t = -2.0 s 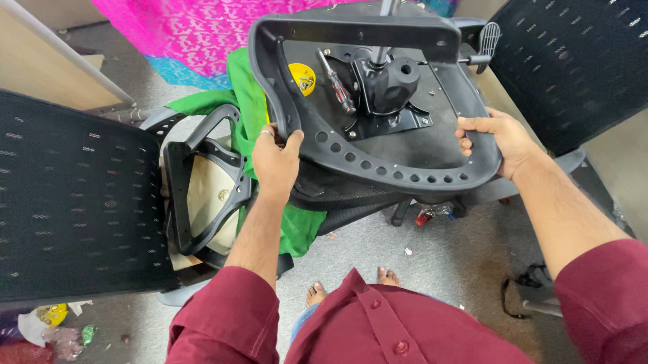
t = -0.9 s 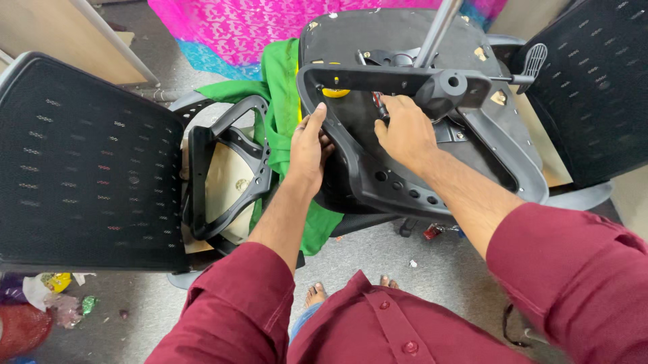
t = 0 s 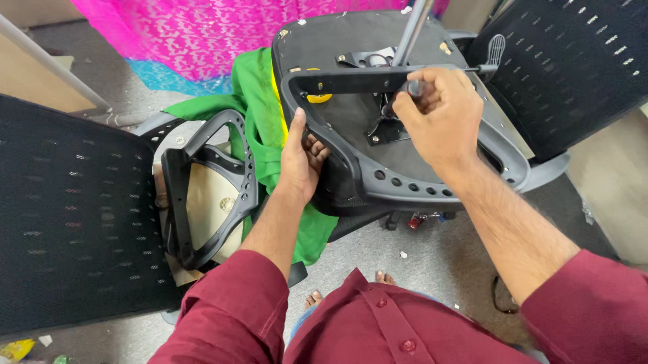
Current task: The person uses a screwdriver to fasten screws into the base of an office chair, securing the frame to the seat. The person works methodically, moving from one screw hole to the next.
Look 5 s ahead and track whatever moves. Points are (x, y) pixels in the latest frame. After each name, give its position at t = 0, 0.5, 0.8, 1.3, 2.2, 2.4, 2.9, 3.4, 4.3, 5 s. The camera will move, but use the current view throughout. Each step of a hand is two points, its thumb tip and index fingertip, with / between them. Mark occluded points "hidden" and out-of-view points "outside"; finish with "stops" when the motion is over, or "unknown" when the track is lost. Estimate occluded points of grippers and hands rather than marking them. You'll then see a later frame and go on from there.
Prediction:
black plastic armrest frame with round holes: (403, 186) (406, 188) (398, 203) (383, 214) (377, 200) (384, 200) (399, 193) (398, 193) (403, 199) (400, 201)
red and black screwdriver: (407, 98) (389, 94) (377, 96) (347, 74) (282, 32) (282, 34) (276, 54) (269, 56) (275, 54) (268, 66)
left hand: (300, 113)/(319, 125) (290, 90)/(300, 105) (281, 102)/(289, 111) (278, 106)/(278, 107) (273, 86)/(295, 108) (275, 94)/(293, 108) (283, 105)/(286, 121) (281, 104)/(286, 121) (286, 104)/(291, 119) (283, 114)/(283, 124)
right hand: (402, 95)/(413, 81) (381, 85)/(391, 61) (367, 96)/(380, 64) (334, 94)/(350, 33) (278, 53)/outside (278, 58)/outside (279, 80)/(272, 28) (275, 73)/(270, 40) (272, 71)/(281, 37) (268, 86)/(264, 51)

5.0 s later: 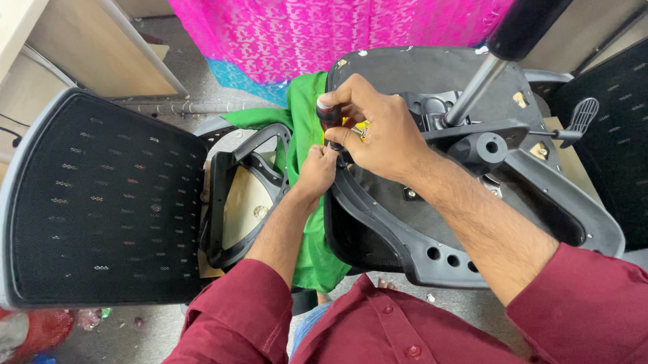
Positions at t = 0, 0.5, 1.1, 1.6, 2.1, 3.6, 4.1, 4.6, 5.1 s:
right hand: (327, 133)/(330, 101) (339, 119)/(341, 93) (347, 122)/(340, 100) (346, 120)/(346, 98) (334, 129)/(329, 109) (320, 132)/(316, 113) (316, 133)/(323, 106) (311, 137)/(313, 110) (320, 137)/(323, 103)

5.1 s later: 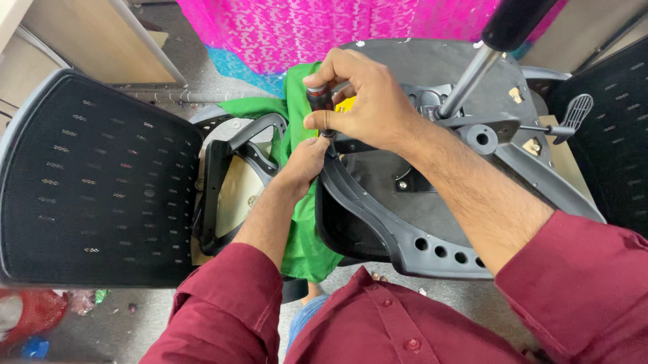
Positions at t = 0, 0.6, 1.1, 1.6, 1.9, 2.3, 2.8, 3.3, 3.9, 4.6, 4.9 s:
red and black screwdriver: (322, 108) (331, 112) (323, 120) (328, 123) (326, 121) (321, 117) (330, 110) (331, 109) (374, 93) (419, 80) (430, 79)
left hand: (328, 135)/(337, 146) (325, 132)/(336, 144) (331, 134)/(341, 143) (332, 143)/(336, 148) (335, 137)/(344, 144) (333, 136)/(342, 144) (335, 130)/(343, 147) (334, 130)/(342, 144) (333, 130)/(324, 137) (358, 148)/(352, 134) (358, 141)/(354, 133)
right hand: (314, 120)/(318, 84) (325, 104)/(327, 79) (321, 123)/(311, 95) (323, 124)/(315, 100) (313, 132)/(315, 102) (318, 133)/(311, 91) (326, 118)/(317, 83) (337, 114)/(322, 88) (381, 82)/(386, 44) (448, 55)/(477, 23) (463, 52)/(493, 22)

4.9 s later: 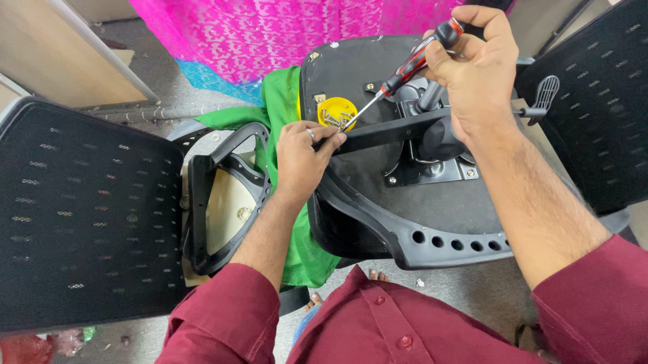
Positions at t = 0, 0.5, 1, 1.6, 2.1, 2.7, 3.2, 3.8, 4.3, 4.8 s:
black plastic armrest frame with round holes: (427, 240) (426, 239) (426, 239) (426, 239) (420, 237) (415, 247) (416, 246) (427, 237) (430, 235) (433, 235)
red and black screwdriver: (404, 73) (429, 73) (443, 83) (414, 130) (402, 153) (383, 165) (365, 168) (356, 169) (358, 163) (368, 157)
left hand: (342, 138)/(336, 131) (333, 104)/(327, 101) (328, 102)/(325, 98) (333, 120)/(331, 115) (343, 180)/(352, 174) (341, 188)/(353, 190) (350, 186)/(347, 186) (352, 187)/(346, 180) (351, 183)/(352, 183) (354, 185)/(351, 186)
right hand: (431, 45)/(456, 14) (458, 53)/(492, 22) (468, 66)/(500, 39) (416, 125)/(436, 96) (406, 153)/(438, 124) (378, 176)/(405, 145) (365, 176)/(375, 149) (368, 171)/(364, 160) (366, 168)/(367, 146) (368, 159)/(377, 137)

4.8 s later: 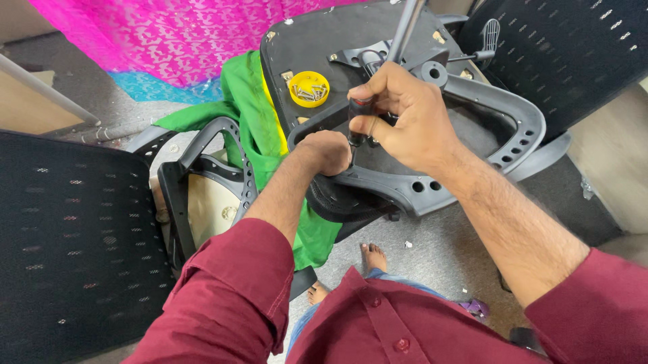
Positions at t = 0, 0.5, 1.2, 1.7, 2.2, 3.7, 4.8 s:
black plastic armrest frame with round holes: (425, 188) (422, 194) (418, 194) (417, 192) (422, 192) (417, 196) (415, 197)
red and black screwdriver: (357, 119) (366, 115) (366, 121) (367, 116) (355, 126) (359, 127) (353, 135)
left hand: (342, 158)/(338, 160) (342, 159)/(340, 161) (341, 155)/(336, 156) (341, 154)/(336, 154) (336, 157)/(338, 155) (335, 165)/(323, 164) (330, 166)/(326, 166)
right hand: (357, 121)/(362, 97) (356, 120)/(370, 94) (374, 118)/(374, 91) (365, 123)/(376, 92) (353, 126)/(354, 104) (355, 136)/(364, 103) (357, 134)/(352, 116)

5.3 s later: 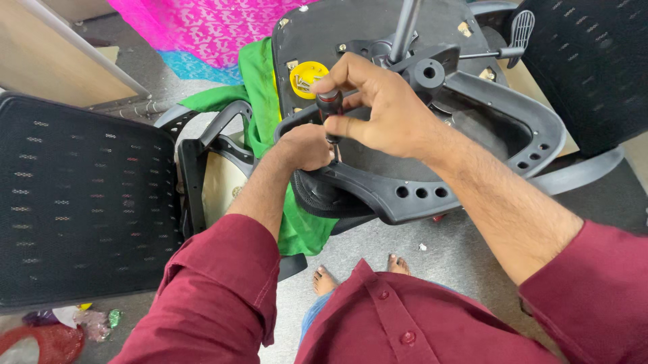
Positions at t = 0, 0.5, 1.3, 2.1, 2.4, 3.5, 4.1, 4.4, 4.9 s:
red and black screwdriver: (330, 116) (338, 114) (346, 115) (344, 116) (344, 116) (339, 122) (337, 114) (353, 107) (374, 112)
left hand: (328, 154)/(322, 154) (328, 155)/(328, 157) (330, 163)/(335, 161) (330, 162)/(333, 161) (327, 160)/(329, 162) (330, 157)/(322, 153) (326, 153)/(320, 155) (326, 157)/(336, 153) (329, 164)/(336, 159)
right hand: (329, 124)/(322, 93) (343, 116)/(333, 83) (349, 118)/(351, 85) (349, 119)/(352, 84) (349, 120)/(352, 85) (344, 143)/(348, 108) (333, 128)/(341, 91) (361, 112)/(356, 73) (375, 114)/(380, 79)

